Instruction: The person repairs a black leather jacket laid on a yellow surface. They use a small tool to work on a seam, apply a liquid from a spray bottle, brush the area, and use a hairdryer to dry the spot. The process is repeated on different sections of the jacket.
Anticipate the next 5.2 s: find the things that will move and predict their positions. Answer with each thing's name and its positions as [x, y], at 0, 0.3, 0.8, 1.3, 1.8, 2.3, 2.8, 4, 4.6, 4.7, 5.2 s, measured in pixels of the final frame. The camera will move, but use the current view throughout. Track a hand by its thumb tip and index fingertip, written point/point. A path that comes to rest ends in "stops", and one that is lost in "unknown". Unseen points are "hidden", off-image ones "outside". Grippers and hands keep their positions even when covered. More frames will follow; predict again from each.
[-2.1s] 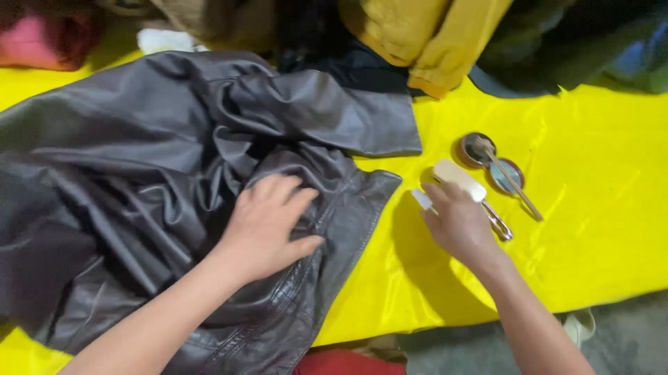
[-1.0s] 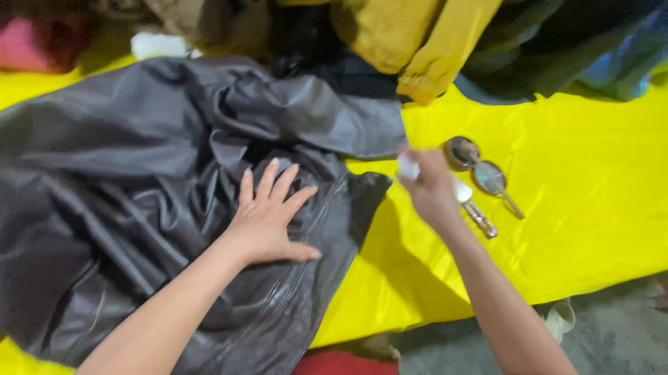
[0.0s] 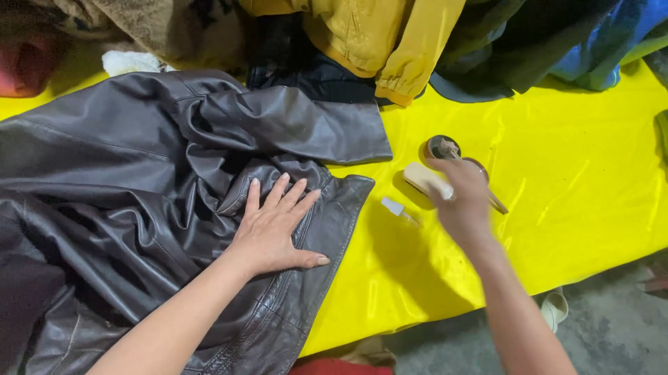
black leather jacket: [146, 229] [146, 229] [146, 229] [146, 229] [146, 229] [146, 229] [146, 229] [146, 229] [146, 229] [146, 229] [164, 217]
metal thread snips: [457, 209] [456, 207] [363, 207] [307, 224] [330, 210] [341, 195] [353, 184] [314, 241] [333, 200] [365, 191] [463, 203]
left hand: [328, 265]/[315, 192] [321, 240]/[314, 189] [301, 265]/[303, 192] [302, 264]/[301, 192] [303, 265]/[302, 182] [304, 260]/[312, 184] [307, 264]/[313, 185] outside/[302, 327] outside/[310, 312] outside/[310, 316] [222, 319]/[227, 304]
right hand: [427, 186]/[430, 160] [452, 212]/[459, 200] [377, 222]/[362, 202] [314, 232]/[307, 214] [328, 220]/[327, 201] [337, 204]/[334, 191] [341, 187]/[343, 175] [304, 241]/[298, 243] [324, 200]/[324, 204] [353, 172]/[348, 169] [450, 207]/[462, 180]

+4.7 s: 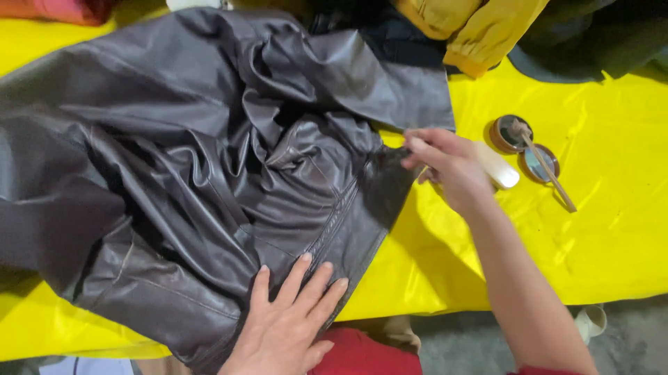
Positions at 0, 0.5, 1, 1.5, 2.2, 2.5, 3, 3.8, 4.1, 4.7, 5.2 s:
black leather jacket: [200, 172] [208, 162] [178, 169] [195, 173] [166, 174] [174, 182] [190, 181] [187, 176] stops
metal thread snips: [422, 161] [524, 193] [530, 204] stops
wooden brush with black bristles: [495, 166] [495, 166] [495, 166] [495, 166] [495, 166] [495, 166] [495, 166] [484, 140] [370, 202] [410, 177] [409, 170]
left hand: [327, 347]/[343, 282] [256, 270]/[261, 257] [213, 240]/[229, 217] [326, 338]/[314, 330] [266, 202]/[265, 147] [244, 218]/[268, 177] [348, 231]/[351, 163] [352, 261]/[351, 182] stops
right hand: [411, 140]/[403, 137] [508, 195]/[527, 167] [376, 142]/[384, 110] [417, 107]/[393, 142] [375, 147]/[367, 98] [395, 192]/[382, 147] [363, 222]/[369, 178] [475, 150]/[486, 128] [367, 231]/[370, 219] [395, 186]/[398, 160] [400, 179]/[401, 157]

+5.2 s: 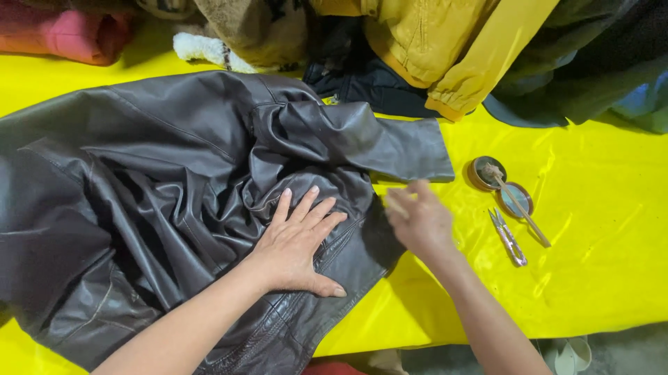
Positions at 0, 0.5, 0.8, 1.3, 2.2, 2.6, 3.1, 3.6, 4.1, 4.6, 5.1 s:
metal thread snips: [508, 237] [508, 237] [508, 237] [508, 237] [508, 237] [508, 237] [508, 237] [506, 232] [503, 226] [459, 223] [423, 211]
wooden brush with black bristles: [398, 205] [367, 220] [406, 206] [357, 233] [396, 205] [350, 242] [367, 209] [492, 178] [467, 225] stops
left hand: [344, 299]/[342, 218] [348, 298]/[340, 217] [340, 278]/[339, 230] [329, 301]/[351, 268] [330, 306]/[349, 272] [345, 357]/[354, 300] [342, 362]/[350, 306] [339, 353]/[354, 301] outside [367, 371]/[371, 322] [365, 223]/[379, 193]
right hand: [389, 214]/[389, 193] [357, 236]/[354, 218] [405, 194]/[407, 181] [350, 234]/[343, 224] [392, 200]/[395, 185] [352, 233]/[336, 232] [387, 191]/[378, 186] [476, 187]/[485, 168] [505, 232]/[511, 229] [465, 242]/[458, 214] [413, 214]/[403, 206]

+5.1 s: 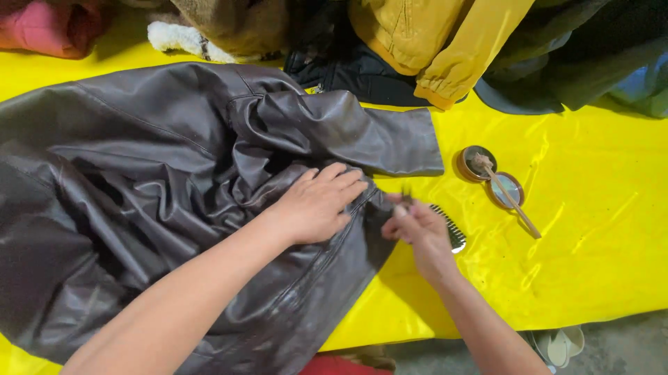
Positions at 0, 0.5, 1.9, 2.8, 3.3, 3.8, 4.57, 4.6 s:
metal thread snips: [405, 205] [424, 206] [352, 215] [392, 198] [369, 204] [356, 205] [385, 193] [381, 199]
left hand: [348, 217]/[362, 186] [335, 192]/[346, 172] [311, 188]/[312, 192] [308, 191]/[308, 195] [317, 188]/[316, 195] [330, 196]/[325, 197] stops
right hand: [397, 207]/[388, 199] [419, 201]/[414, 185] [346, 223]/[341, 204] [392, 181]/[365, 175] [361, 202]/[349, 187] [352, 215]/[346, 198] [380, 197]/[359, 193] [380, 198]/[356, 198]

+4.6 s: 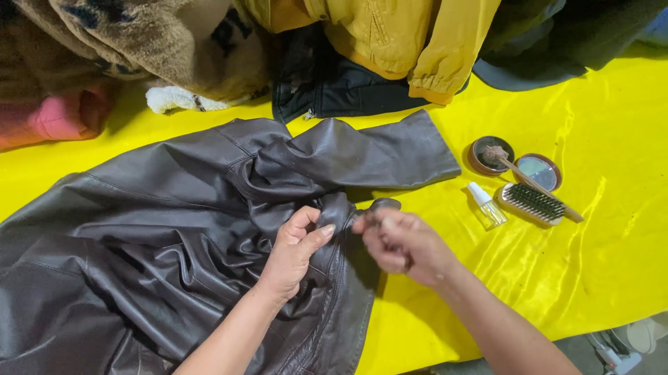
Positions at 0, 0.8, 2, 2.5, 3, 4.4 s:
metal thread snips: [378, 224] [404, 226] [357, 228] [395, 214] [415, 228] [389, 230]
left hand: [334, 227]/[329, 226] [321, 239]/[311, 231] [330, 209]/[333, 214] stops
right hand: [381, 219]/[358, 222] [399, 203]/[387, 198] [354, 239]/[351, 219] [393, 207]/[377, 195] [412, 203]/[396, 189] [375, 208]/[360, 208]

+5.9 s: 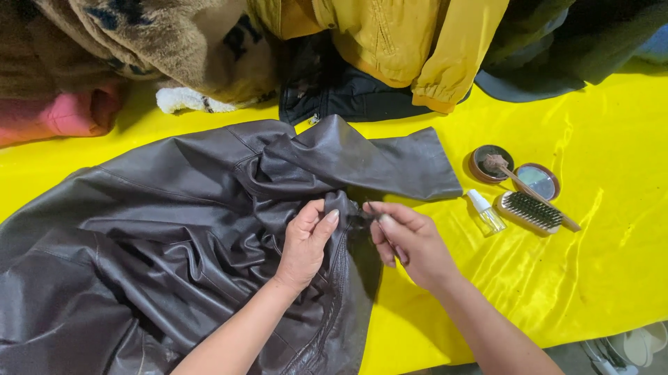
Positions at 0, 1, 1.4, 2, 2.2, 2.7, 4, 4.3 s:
metal thread snips: [391, 237] [354, 237] [358, 235] [366, 255] [363, 254] [374, 251] [465, 258] [465, 258]
wooden brush with black bristles: [530, 213] [530, 213] [530, 213] [530, 213] [530, 213] [530, 213] [517, 228] [518, 228]
left hand: [332, 215]/[339, 211] [333, 212]/[340, 210] [333, 212]/[338, 210] [348, 237]/[338, 207] [337, 234]/[336, 207] [343, 231]/[337, 206] [353, 274]/[345, 204] [355, 274]/[345, 203]
right hand: [384, 222]/[371, 207] [352, 232]/[347, 229] [353, 234]/[349, 227] [360, 270]/[358, 245] [355, 261]/[348, 244] [366, 257]/[357, 238] [519, 225]/[535, 202] [502, 245]/[522, 210]

